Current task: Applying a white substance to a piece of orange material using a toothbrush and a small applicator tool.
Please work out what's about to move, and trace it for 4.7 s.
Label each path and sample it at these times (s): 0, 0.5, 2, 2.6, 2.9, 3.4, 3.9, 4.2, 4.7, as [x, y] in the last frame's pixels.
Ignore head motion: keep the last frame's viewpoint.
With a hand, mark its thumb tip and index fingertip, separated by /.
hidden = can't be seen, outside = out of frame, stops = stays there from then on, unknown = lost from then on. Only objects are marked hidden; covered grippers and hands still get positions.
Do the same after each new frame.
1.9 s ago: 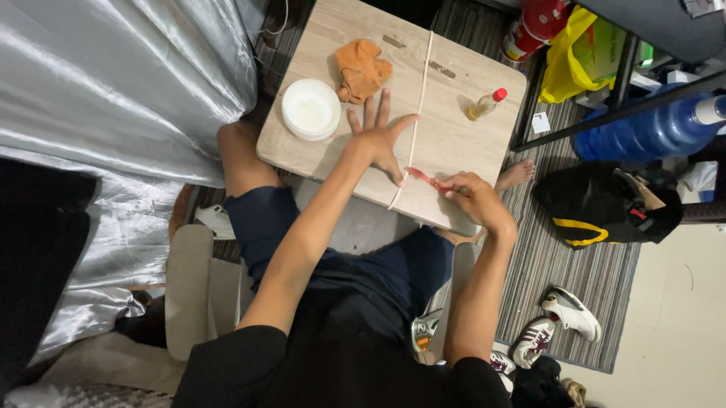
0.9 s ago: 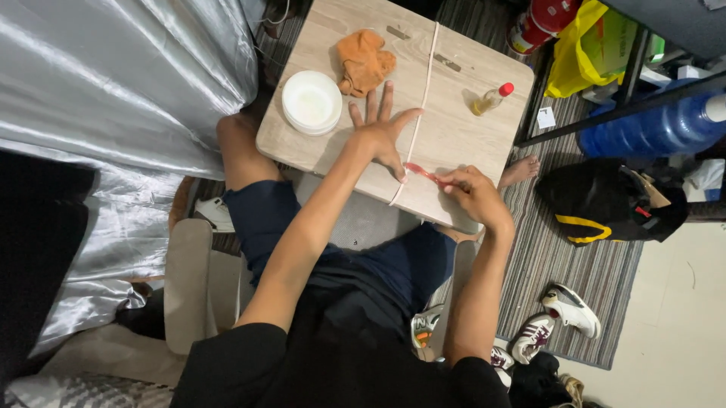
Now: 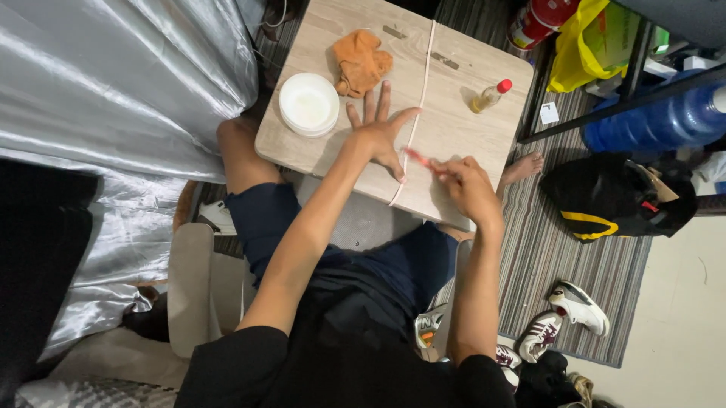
red toothbrush: [430, 165] [428, 154] [425, 169] [426, 176] [427, 167] [427, 170] [428, 160] [431, 172] [421, 183]
right hand: [441, 176]/[435, 168] [437, 169]/[432, 162] [437, 181]/[432, 173] [439, 184]/[433, 183] [440, 181]/[433, 179] [441, 187]/[430, 179] [438, 175]/[433, 166] [437, 192]/[434, 170] [431, 203]/[423, 188]

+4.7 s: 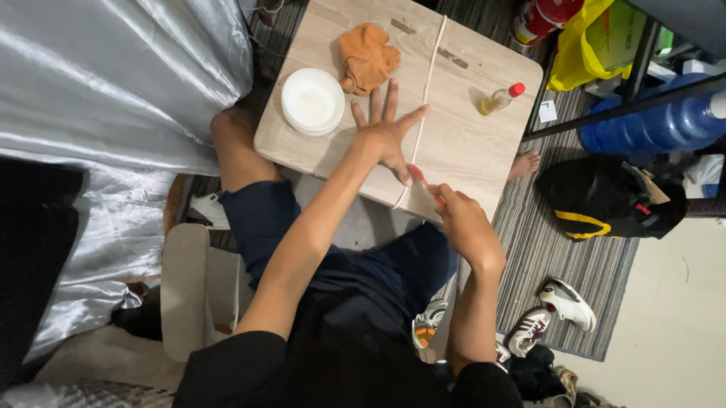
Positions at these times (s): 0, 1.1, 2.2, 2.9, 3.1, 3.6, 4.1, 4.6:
red toothbrush: [429, 187] [435, 184] [428, 180] [418, 189] [417, 177] [417, 181] [418, 186] [417, 190]
right hand: [439, 208]/[431, 192] [449, 198]/[438, 189] [437, 203]/[431, 189] [420, 213]/[418, 197] [418, 201]/[418, 189] [415, 205]/[419, 187] [417, 207]/[421, 189] [417, 211]/[421, 197]

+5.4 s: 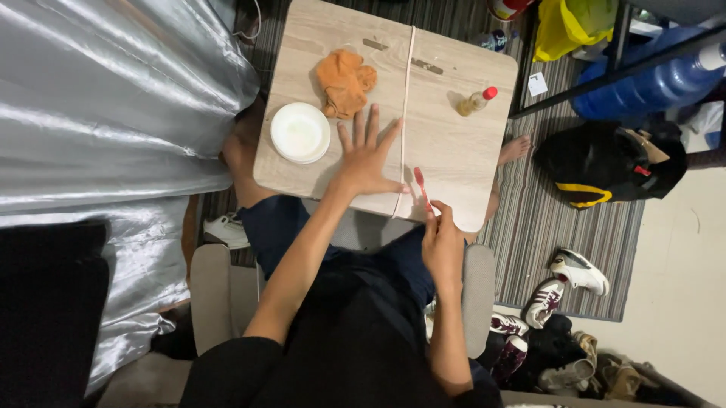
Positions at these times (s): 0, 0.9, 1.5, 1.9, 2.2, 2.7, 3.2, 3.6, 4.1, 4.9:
red toothbrush: [425, 196] [430, 179] [428, 188] [425, 192] [427, 179] [427, 189] [429, 172] [419, 186] [419, 180] [413, 193]
right hand: [430, 217]/[429, 206] [434, 186]/[445, 189] [438, 193]/[447, 195] [434, 195]/[444, 198] [436, 188]/[445, 191] [438, 192]/[445, 192] [435, 180]/[444, 184] [427, 193]/[439, 199] [426, 190]/[434, 199] [415, 202]/[429, 202]

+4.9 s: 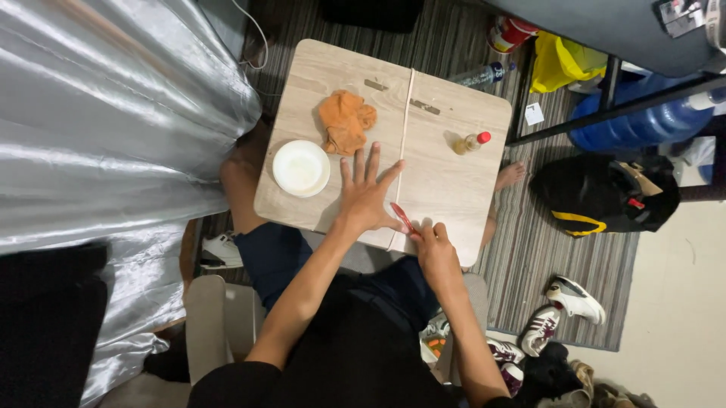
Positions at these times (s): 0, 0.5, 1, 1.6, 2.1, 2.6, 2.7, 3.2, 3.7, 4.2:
red toothbrush: [410, 226] [414, 217] [416, 203] [418, 196] [420, 190] [418, 203] [417, 197] [416, 204] [415, 220] [415, 230]
right hand: [411, 234]/[424, 234] [415, 227]/[427, 228] [417, 215]/[431, 218] [421, 207]/[434, 211] [423, 200]/[436, 206] [423, 212]/[434, 215] [422, 206]/[434, 211] [419, 214]/[435, 218] [420, 226]/[433, 229] [418, 238]/[431, 241]

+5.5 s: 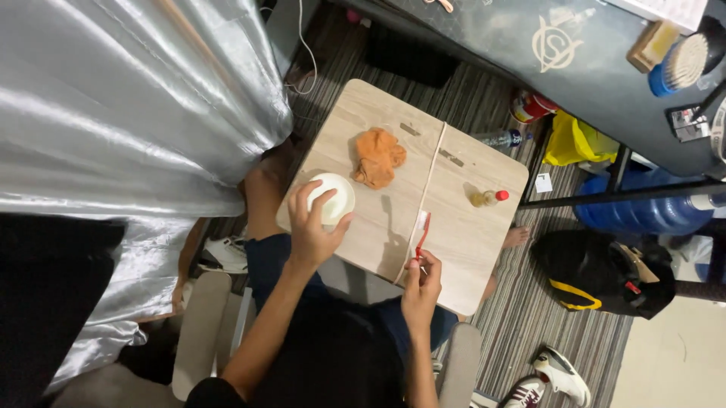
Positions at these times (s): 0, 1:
red toothbrush: [422, 240] [450, 224]
orange cloth: [378, 156] [414, 247]
left hand: [355, 215]/[335, 190] [408, 244]/[412, 234]
right hand: [418, 262]/[421, 251] [442, 252]/[452, 239]

